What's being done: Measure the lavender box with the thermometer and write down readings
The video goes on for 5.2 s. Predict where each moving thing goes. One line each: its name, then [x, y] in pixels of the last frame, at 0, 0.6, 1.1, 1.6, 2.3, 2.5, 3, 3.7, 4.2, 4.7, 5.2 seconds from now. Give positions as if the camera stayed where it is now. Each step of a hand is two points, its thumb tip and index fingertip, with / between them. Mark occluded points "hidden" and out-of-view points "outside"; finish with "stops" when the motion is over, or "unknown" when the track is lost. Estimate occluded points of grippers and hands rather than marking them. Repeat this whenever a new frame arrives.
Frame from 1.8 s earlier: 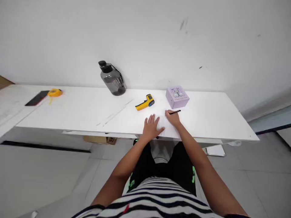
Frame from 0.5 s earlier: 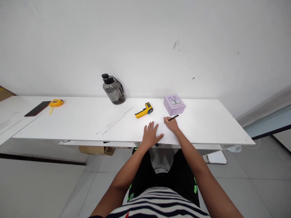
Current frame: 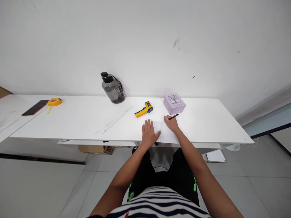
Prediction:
black pen: [172, 117] [174, 117] [174, 117] [174, 118] [174, 118] [174, 118] [174, 117] [174, 118] [174, 117] [170, 122] [158, 120]
left hand: [159, 131]/[152, 122] [157, 129]/[150, 123] [156, 129]/[153, 123] [156, 129]/[152, 122] [156, 129]/[154, 123] [156, 129]/[153, 123] [157, 130]/[156, 123] [157, 131]/[159, 124] [158, 133]/[162, 127] [148, 122]/[143, 114] [148, 109]/[144, 107]
right hand: [165, 116]/[166, 122] [166, 116]/[166, 121] [165, 116]/[164, 117] [165, 115]/[163, 118] [165, 115]/[163, 117] [165, 115]/[164, 117] [165, 115]/[164, 117] [165, 115]/[164, 118] [166, 115]/[164, 117] [162, 115]/[164, 122] [157, 116]/[154, 114]

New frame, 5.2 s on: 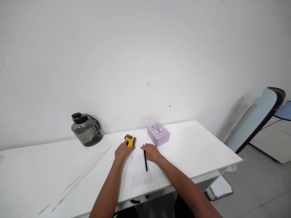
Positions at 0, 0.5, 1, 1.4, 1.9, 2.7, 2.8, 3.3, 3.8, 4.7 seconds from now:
yellow infrared thermometer: [130, 142] [134, 138] [127, 141] [132, 143] [136, 143] stops
lavender box: [158, 134] [154, 134] [158, 134] [159, 131] [150, 132] stops
black pen: [145, 159] [134, 166] stops
left hand: [134, 146]/[128, 143] [137, 142]/[132, 137] [133, 138]/[131, 138] [134, 139]/[137, 138] [140, 142]/[141, 138] [141, 143]/[141, 140] [141, 144]/[142, 140] stops
right hand: [145, 152]/[141, 150] [152, 138]/[153, 132] [154, 138]/[171, 129] [162, 131]/[174, 129] [158, 133]/[155, 132] stops

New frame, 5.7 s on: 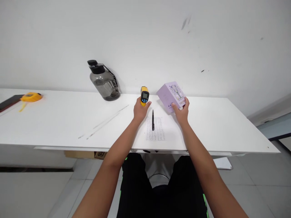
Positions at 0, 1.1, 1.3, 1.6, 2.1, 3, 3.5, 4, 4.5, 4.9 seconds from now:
yellow infrared thermometer: [144, 98] [145, 104] [145, 104] [145, 104] [142, 106] stops
lavender box: [171, 97] [176, 100] stops
black pen: [153, 120] [153, 120] [153, 120] [153, 120] [168, 121] [175, 118] [178, 115] [176, 116] stops
left hand: [150, 101]/[144, 98] [150, 109]/[143, 105] [149, 108]/[144, 105] [149, 109]/[144, 105] [160, 111]/[161, 110] [163, 116]/[162, 109] stops
right hand: [172, 103]/[185, 97] [171, 105]/[187, 98] [171, 105]/[184, 96] [151, 120]/[150, 116] [162, 116]/[164, 111] [167, 110]/[166, 107] [164, 114]/[167, 118] [164, 115]/[168, 121] stops

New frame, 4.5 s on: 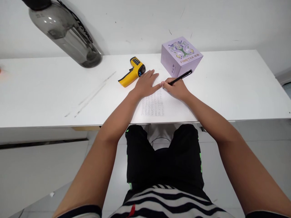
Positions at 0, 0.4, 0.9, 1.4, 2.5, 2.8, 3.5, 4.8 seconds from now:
yellow infrared thermometer: [133, 72] [133, 72] [133, 72] [133, 72] [135, 67] [135, 69] [139, 67] [151, 64]
lavender box: [181, 58] [181, 58] [181, 58] [181, 58] [181, 58] [181, 58] [181, 58] [184, 45]
black pen: [178, 79] [178, 77] [178, 78] [178, 77] [172, 91] [169, 92] [158, 94] [158, 94]
left hand: [163, 84]/[159, 75] [163, 84]/[159, 75] [162, 85]/[159, 75] [162, 85]/[159, 75] [145, 68]/[143, 64] [141, 74]/[133, 71] [144, 72]/[135, 68] [140, 52]/[154, 66]
right hand: [162, 82]/[167, 89] [162, 83]/[167, 90] [163, 82]/[167, 89] [164, 81]/[168, 88] [168, 82]/[164, 77] [172, 81]/[165, 75] [181, 67]/[198, 50] [200, 55]/[187, 57]

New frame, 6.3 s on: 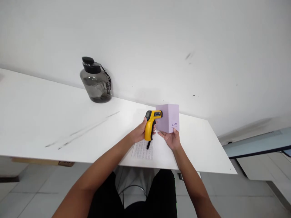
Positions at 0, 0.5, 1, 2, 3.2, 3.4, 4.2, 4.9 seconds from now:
yellow infrared thermometer: [151, 123] [153, 122] [152, 123] [151, 123] [152, 123] [152, 123] [147, 116] [142, 117]
lavender box: [168, 118] [169, 117] [168, 117] [167, 117] [167, 117] [168, 117] [171, 116] [176, 116]
left hand: [146, 115]/[156, 122] [145, 114]/[155, 121] [145, 115]/[154, 121] [143, 115]/[154, 121] [143, 113]/[153, 121] [143, 113]/[154, 121] [148, 115]/[146, 119] [144, 121]/[137, 116]
right hand: [173, 127]/[168, 121] [173, 128]/[168, 121] [172, 127]/[166, 123] [169, 126]/[165, 122] [169, 126]/[165, 123] [169, 127]/[165, 123] [178, 125]/[173, 122] [177, 125]/[185, 121]

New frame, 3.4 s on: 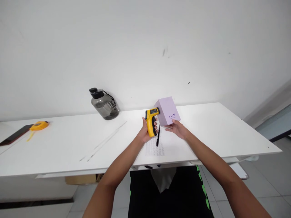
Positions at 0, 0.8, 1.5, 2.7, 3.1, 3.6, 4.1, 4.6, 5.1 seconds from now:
yellow infrared thermometer: [151, 120] [146, 116] [145, 119] [147, 120] [145, 119] stops
lavender box: [167, 111] [170, 109] [176, 108] [171, 113] stops
black pen: [158, 136] [158, 136] [158, 136] [158, 136] [158, 136] [163, 136] [161, 123] [176, 133] [173, 126]
left hand: [142, 115]/[155, 119] [147, 115]/[149, 119] [149, 123]/[142, 120] [150, 124]/[145, 120] [153, 124]/[153, 119] [151, 123]/[152, 119] [150, 125]/[151, 116] [159, 131]/[160, 130] [157, 128]/[156, 129]
right hand: [171, 119]/[167, 118] [178, 114]/[175, 114] [178, 116]/[187, 109] [169, 123]/[178, 111] [173, 120]/[181, 110] [167, 131]/[162, 130] [168, 127]/[166, 126] [166, 128]/[163, 123] [164, 128]/[162, 127]

